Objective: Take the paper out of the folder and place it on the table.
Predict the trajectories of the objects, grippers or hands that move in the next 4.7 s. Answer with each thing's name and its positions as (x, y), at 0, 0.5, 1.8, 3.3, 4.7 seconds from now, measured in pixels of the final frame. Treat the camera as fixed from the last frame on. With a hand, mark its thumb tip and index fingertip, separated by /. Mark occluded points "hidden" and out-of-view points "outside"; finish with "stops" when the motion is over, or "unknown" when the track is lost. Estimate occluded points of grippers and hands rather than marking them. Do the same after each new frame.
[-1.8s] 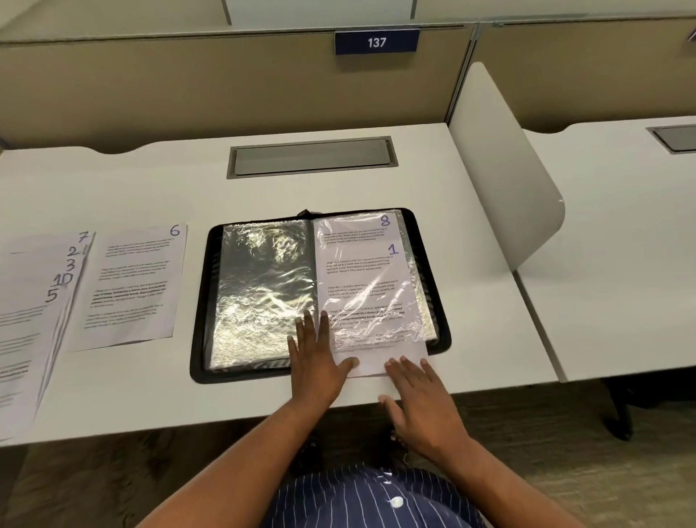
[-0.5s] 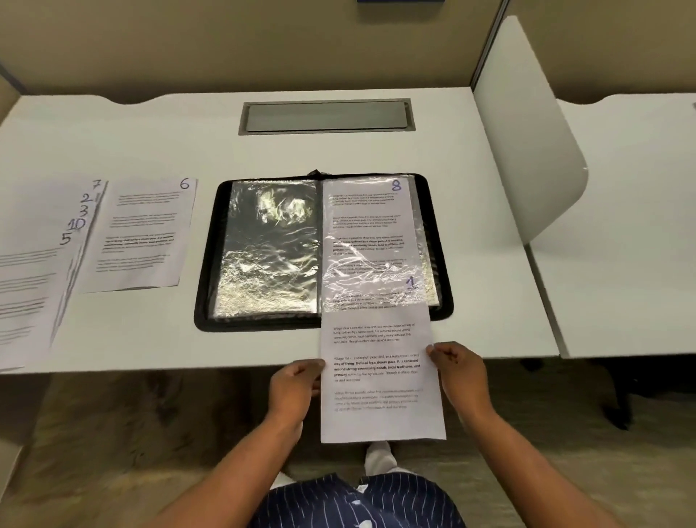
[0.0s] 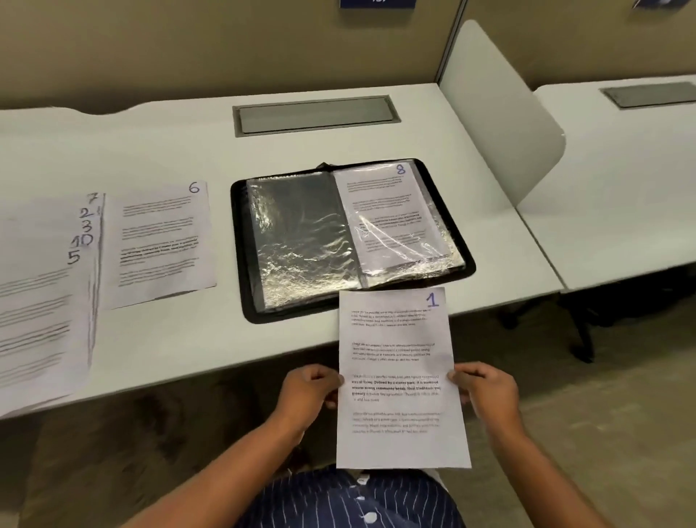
printed paper sheet numbered 1: (399, 375) (326, 338) (155, 254) (165, 253) (165, 253)
left hand: (338, 379)/(339, 385) (262, 355)/(264, 358) (95, 263)/(93, 269) (404, 274)/(390, 245) (294, 275)/(263, 258)
right hand: (450, 378)/(449, 376) (379, 335)/(380, 330) (203, 241)/(208, 236) (422, 260)/(426, 233) (364, 267)/(365, 241)

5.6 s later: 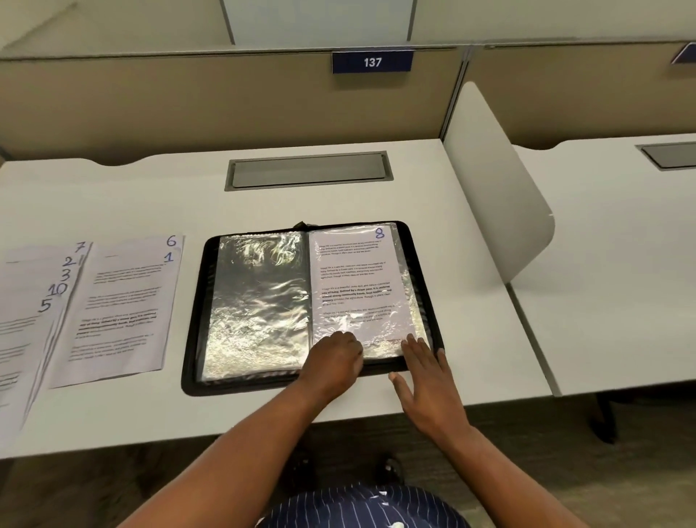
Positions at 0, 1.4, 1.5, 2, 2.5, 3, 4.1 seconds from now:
printed paper sheet numbered 8: (360, 283) (358, 291) (360, 297) (363, 305) (363, 305) (365, 311) (373, 369)
left hand: (361, 358)/(357, 356) (348, 342)/(348, 342) (348, 345)/(347, 337) (346, 375)/(310, 332) (345, 394)/(316, 359) (333, 403)/(306, 383) (316, 424)/(315, 423)
right hand: (394, 372)/(403, 339) (361, 383)/(374, 343) (363, 394)/(375, 356) (405, 377)/(414, 360) (419, 386)/(428, 379) (418, 374)/(429, 364) (433, 408)/(433, 399)

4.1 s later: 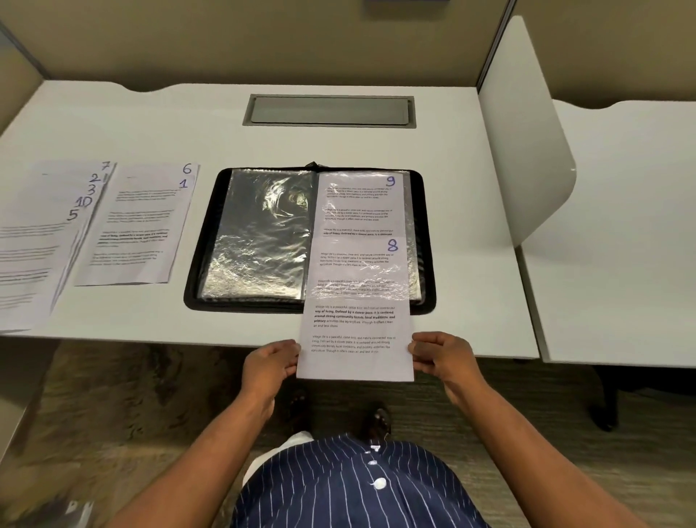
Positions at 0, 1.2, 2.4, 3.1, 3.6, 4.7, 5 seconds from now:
printed paper sheet numbered 8: (358, 305) (356, 382) (156, 276) (131, 248) stops
left hand: (298, 347)/(298, 346) (298, 376)/(300, 374) (92, 267)/(94, 266) (79, 239)/(76, 237) (101, 238)/(99, 227) (289, 302)/(275, 268) (288, 260)/(282, 262)
right hand: (410, 349)/(414, 341) (421, 371)/(419, 365) (200, 264)/(204, 257) (166, 230)/(167, 224) (188, 230)/(190, 223) (339, 296)/(375, 270) (274, 307)/(292, 262)

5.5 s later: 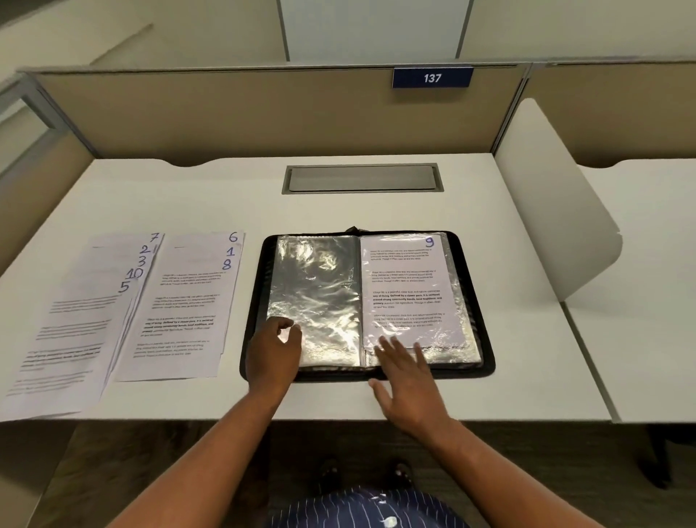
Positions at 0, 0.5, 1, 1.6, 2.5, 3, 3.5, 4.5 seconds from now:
printed paper sheet numbered 9: (410, 290) (410, 290) (410, 290) (408, 290) (412, 341) (413, 369) (417, 410) (289, 463)
left hand: (298, 328)/(297, 324) (393, 374)/(392, 349) (395, 352)/(390, 355) (389, 349)/(387, 350) (393, 390)/(360, 333) (379, 409)/(352, 378) (367, 437)/(367, 436) (200, 495)/(204, 491)
right hand: (374, 379)/(380, 344) (416, 386)/(429, 354) (426, 396)/(433, 365) (394, 377)/(409, 341) (469, 382)/(475, 370) (473, 412)/(475, 404) (484, 446)/(480, 441) (332, 506)/(334, 495)

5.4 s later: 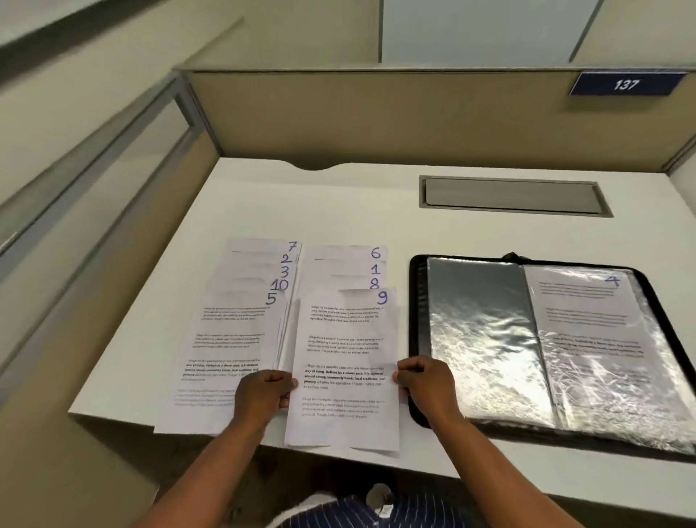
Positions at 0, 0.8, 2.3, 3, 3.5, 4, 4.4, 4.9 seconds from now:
left hand: (295, 385)/(293, 382) (307, 389)/(296, 350) (609, 472)/(582, 407) (514, 415)/(511, 422) (590, 455)/(576, 438) (615, 432)/(605, 429) (618, 427)/(606, 430) (621, 416)/(612, 417)
right hand: (397, 380)/(399, 372) (375, 396)/(401, 360) (642, 463)/(646, 417) (564, 465)/(545, 403) (627, 465)/(625, 418) (666, 489)/(671, 443) (677, 498)/(684, 451) (647, 477)/(645, 428)

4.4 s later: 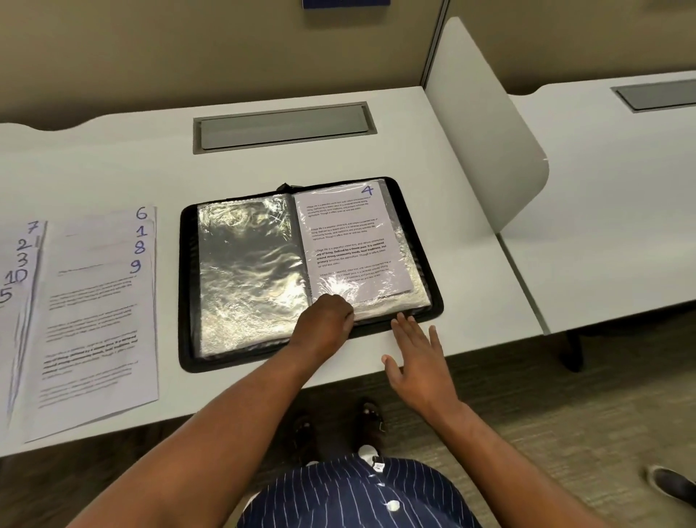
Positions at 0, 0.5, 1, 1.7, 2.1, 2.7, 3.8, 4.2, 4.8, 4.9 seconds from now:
printed paper sheet numbered 4: (351, 243) (351, 243) (351, 242) (352, 243) (356, 264) (366, 308) (368, 405) (318, 441) (181, 381) (160, 370)
left hand: (351, 315)/(346, 320) (347, 305)/(345, 308) (344, 305)/(342, 308) (345, 308)/(345, 310) (349, 319)/(337, 296) (362, 359)/(314, 307) (309, 434)/(310, 432) (234, 484)/(234, 478) (74, 427)/(75, 420) (54, 416)/(53, 409)
right hand: (386, 354)/(395, 317) (362, 347)/(367, 309) (358, 336)/(360, 302) (360, 338)/(366, 304) (363, 351)/(376, 312) (426, 320)/(426, 310) (420, 414)/(416, 416) (371, 453)/(368, 457) (219, 369)/(219, 361) (203, 355)/(200, 347)

